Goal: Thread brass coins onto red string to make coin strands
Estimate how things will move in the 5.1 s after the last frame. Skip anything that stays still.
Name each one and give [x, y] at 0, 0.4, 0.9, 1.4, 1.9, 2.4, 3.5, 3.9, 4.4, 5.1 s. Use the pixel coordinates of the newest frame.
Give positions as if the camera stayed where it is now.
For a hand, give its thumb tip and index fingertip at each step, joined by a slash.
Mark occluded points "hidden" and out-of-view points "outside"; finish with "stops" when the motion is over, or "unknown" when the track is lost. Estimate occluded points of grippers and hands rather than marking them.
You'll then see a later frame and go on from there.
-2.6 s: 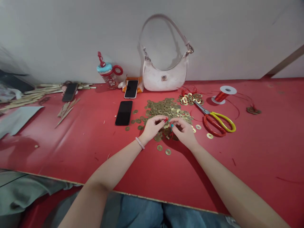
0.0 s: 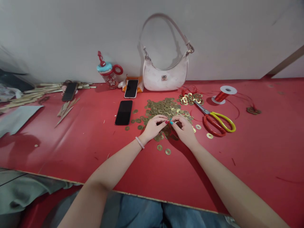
left hand: [167, 122]/[170, 122] [169, 124]/[172, 125] [172, 129]/[175, 131] [167, 124]/[169, 123] [167, 124]/[169, 123] [166, 123]/[167, 123] [167, 127]/[170, 124] [167, 125]/[170, 123] stops

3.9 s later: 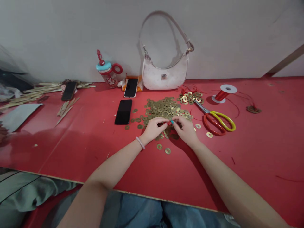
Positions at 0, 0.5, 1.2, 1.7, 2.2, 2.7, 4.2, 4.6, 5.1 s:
right hand: [173, 123]/[172, 122] [173, 123]/[172, 122] [172, 123]/[172, 123] [172, 123]/[171, 123] [173, 123]/[170, 122] [174, 120]/[175, 120] [165, 128]/[169, 131] [167, 126]/[170, 128] [169, 125]/[172, 122]

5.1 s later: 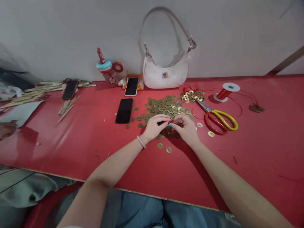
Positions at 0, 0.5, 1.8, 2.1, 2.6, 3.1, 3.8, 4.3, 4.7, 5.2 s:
left hand: [169, 122]/[172, 122] [170, 123]/[173, 123] [164, 117]/[166, 115] [163, 117]/[165, 114] [164, 116]/[165, 114] [165, 116]/[166, 115] [168, 121]/[170, 121] [171, 126]/[172, 127] [169, 124]/[171, 123] [168, 122]/[169, 120]
right hand: [170, 124]/[173, 121] [174, 121]/[176, 120] [170, 126]/[168, 123] [172, 125]/[169, 122] [172, 125]/[170, 123] [173, 123]/[168, 121] [174, 120]/[169, 120] [178, 119]/[174, 118] [176, 120]/[177, 117] [173, 121]/[172, 122]

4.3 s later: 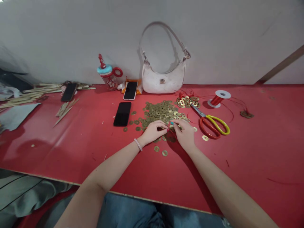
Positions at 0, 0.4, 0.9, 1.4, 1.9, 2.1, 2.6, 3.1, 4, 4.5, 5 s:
left hand: [167, 130]/[169, 131] [165, 127]/[167, 126] [165, 125]/[166, 124] [164, 123]/[164, 122] [164, 125]/[164, 124] [164, 126]/[164, 125] [163, 126]/[164, 125] [164, 129]/[167, 127] [164, 127]/[163, 123] [163, 126]/[165, 125] [165, 129]/[167, 128]
right hand: [174, 123]/[170, 122] [172, 124]/[172, 121] [169, 125]/[168, 126] [172, 124]/[170, 125] [173, 124]/[169, 124] [172, 126]/[170, 124] [171, 128]/[165, 127] [168, 124]/[164, 121] [168, 126]/[165, 124] [167, 126]/[165, 124] [169, 124]/[166, 124]

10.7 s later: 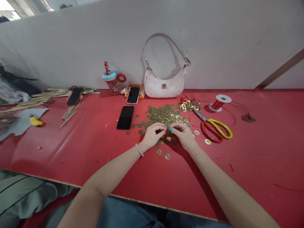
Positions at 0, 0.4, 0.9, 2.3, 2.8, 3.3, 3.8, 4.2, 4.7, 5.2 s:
right hand: [170, 129]/[171, 128] [170, 127]/[172, 127] [169, 129]/[171, 128] [172, 129]/[166, 124] [171, 129]/[168, 129] [174, 127]/[171, 126] [176, 125]/[175, 121] [170, 130]/[168, 131] [170, 131]/[168, 132] [169, 130]/[167, 127]

